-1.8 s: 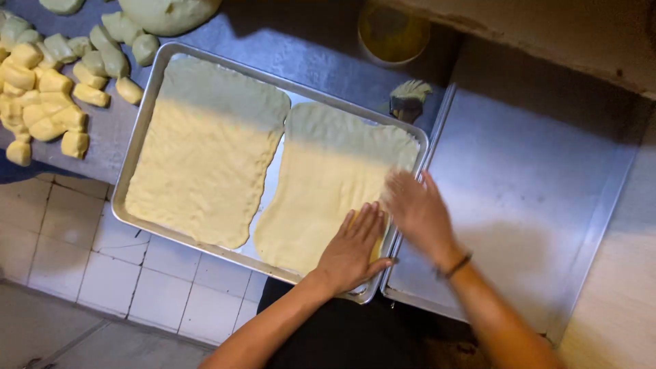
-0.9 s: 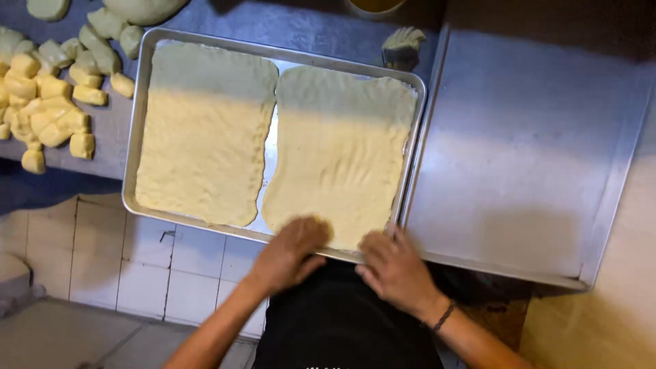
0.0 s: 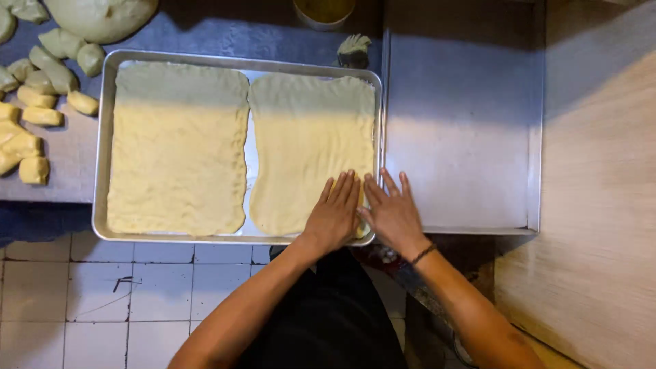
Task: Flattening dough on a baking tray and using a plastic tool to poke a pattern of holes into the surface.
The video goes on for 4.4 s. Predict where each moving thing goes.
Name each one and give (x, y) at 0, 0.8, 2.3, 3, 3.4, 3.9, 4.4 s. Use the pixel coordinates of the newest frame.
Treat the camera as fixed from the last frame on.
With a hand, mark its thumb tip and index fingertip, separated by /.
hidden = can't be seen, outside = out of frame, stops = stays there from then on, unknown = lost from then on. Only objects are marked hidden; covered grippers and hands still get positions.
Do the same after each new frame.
flattened dough sheet: (312, 154) (318, 160) (324, 155) (332, 157) (324, 160) (326, 167) (329, 167)
left hand: (356, 215)/(355, 180) (367, 185)/(336, 149) (280, 222)/(272, 180) (291, 187)/(283, 158) (274, 92)/(271, 72) (272, 80)/(276, 72) (277, 104)/(277, 90)
right hand: (361, 205)/(368, 181) (364, 146)/(375, 128) (299, 227)/(311, 195) (284, 160)/(287, 131) (297, 97)/(304, 77) (351, 106)/(353, 89) (311, 111)/(324, 89)

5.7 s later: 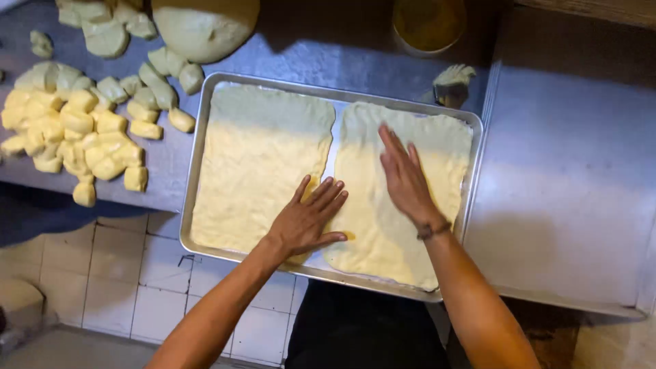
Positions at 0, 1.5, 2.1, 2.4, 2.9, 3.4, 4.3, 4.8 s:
flattened dough sheet: (398, 193) (382, 194) (382, 191) (392, 199) (396, 208) (398, 202) (394, 197) (387, 204)
left hand: (344, 240)/(342, 191) (322, 278)/(340, 257) (350, 284)/(338, 255) (369, 281)/(341, 246) (359, 282)/(332, 258) (388, 292)/(376, 269) (367, 294)/(372, 268) (339, 289)/(342, 272)
right hand: (387, 149)/(383, 122) (352, 266)/(356, 235) (341, 248)/(329, 215) (355, 224)/(343, 199) (365, 173)/(360, 148) (379, 132)/(368, 125) (380, 301)/(397, 272) (412, 314)/(428, 287)

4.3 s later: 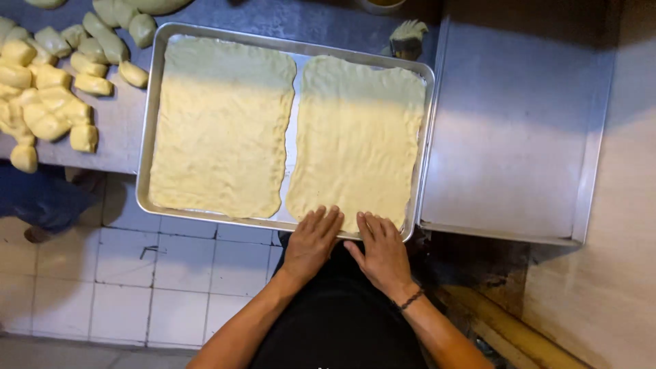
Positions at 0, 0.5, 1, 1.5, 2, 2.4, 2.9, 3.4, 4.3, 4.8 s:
flattened dough sheet: (357, 144) (350, 150) (353, 149) (347, 149) (361, 151) (359, 157) (350, 163) (350, 155) (362, 147) (350, 147)
left hand: (336, 242)/(339, 216) (308, 239)/(309, 221) (303, 240)/(302, 224) (307, 230)/(285, 196) (323, 166)/(308, 134) (367, 142)/(343, 99) (388, 161)/(367, 119) (387, 177)/(361, 140) (262, 227)/(262, 228) (259, 222)/(262, 225)
right hand: (348, 242)/(362, 214) (378, 252)/(392, 227) (336, 257)/(339, 231) (336, 158)/(340, 129) (336, 103)/(331, 80) (357, 110)/(354, 80) (385, 105)/(376, 94) (390, 114)/(389, 99) (321, 194)/(314, 158) (297, 223)/(286, 191)

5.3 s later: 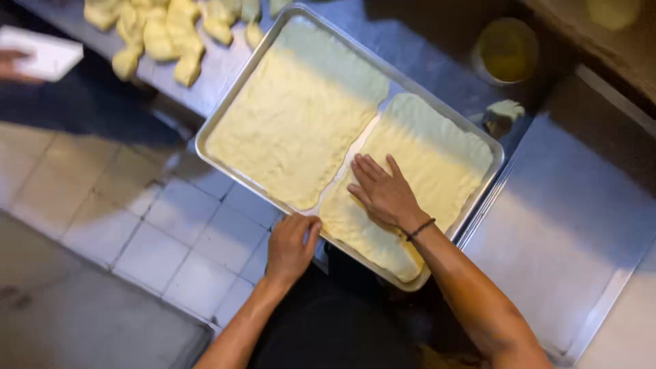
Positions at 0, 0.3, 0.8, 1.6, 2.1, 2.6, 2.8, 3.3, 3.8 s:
metal baking tray with dough: (350, 147) (338, 168) stops
flattened dough sheet: (405, 184) (417, 188) (420, 203) (408, 195) (399, 207) (408, 207) (405, 208) (400, 202) (392, 205)
left hand: (319, 228)/(315, 227) (342, 242)/(333, 220) (360, 259)/(347, 233) (327, 266)/(333, 242) (324, 272)/(330, 257) (316, 257)/(323, 241) (382, 236)/(395, 215) (453, 220)/(451, 177) (456, 220)/(452, 177)
right hand: (350, 198)/(352, 168) (379, 181)/(378, 155) (406, 128)/(405, 111) (417, 271)/(422, 261) (428, 280)/(442, 268) (429, 199)/(450, 181) (465, 175)/(461, 165) (460, 179)/(471, 159) (460, 178)/(462, 164)

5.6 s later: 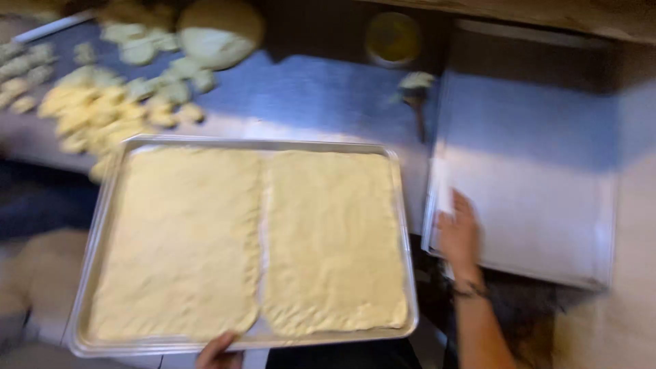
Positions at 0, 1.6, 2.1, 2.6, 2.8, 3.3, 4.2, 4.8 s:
metal baking tray with dough: (252, 243) (294, 201) (283, 165) (260, 152) (260, 152) (258, 150) (259, 151) (265, 149)
flattened dough sheet: (334, 242) (339, 197) (329, 163) (326, 153) stops
white plastic poking stick: (444, 195) (406, 62) (406, 159) (334, 146) (305, 140) (134, 65) (212, 84) (145, 84)
wooden-handled pastry brush: (415, 98) (404, 44) (373, 18) stops
left hand: (238, 346)/(242, 342) (259, 274)/(268, 272) (253, 229)/(257, 229) (198, 220)/(206, 220) (137, 145)/(129, 133) (139, 136)/(138, 123) (141, 136)/(142, 125) (147, 135)/(148, 126)
right hand: (442, 213)/(455, 192) (406, 69)/(415, 76) (395, 160)/(403, 139) unknown

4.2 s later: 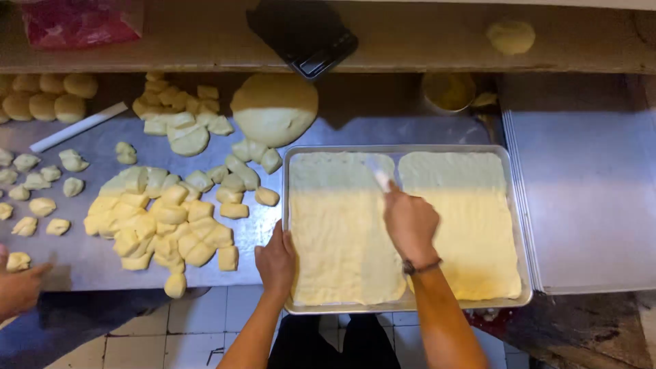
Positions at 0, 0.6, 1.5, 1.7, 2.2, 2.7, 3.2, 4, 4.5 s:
metal baking tray with dough: (404, 228) (402, 223) (401, 215) (398, 219) (403, 223) (405, 218) (407, 221) (407, 211) (405, 214)
white plastic poking stick: (383, 181) (318, 188) (395, 186) (359, 186) (326, 217) (368, 207) (339, 215) (364, 227) (338, 242)
right hand: (387, 194)/(390, 179) (325, 211)/(326, 193) (397, 211)/(398, 194) (371, 222)/(371, 200) (337, 239)/(337, 218) (375, 234)/(376, 212) (361, 256)/(357, 226) (375, 264)/(377, 240) (361, 282)/(359, 248)

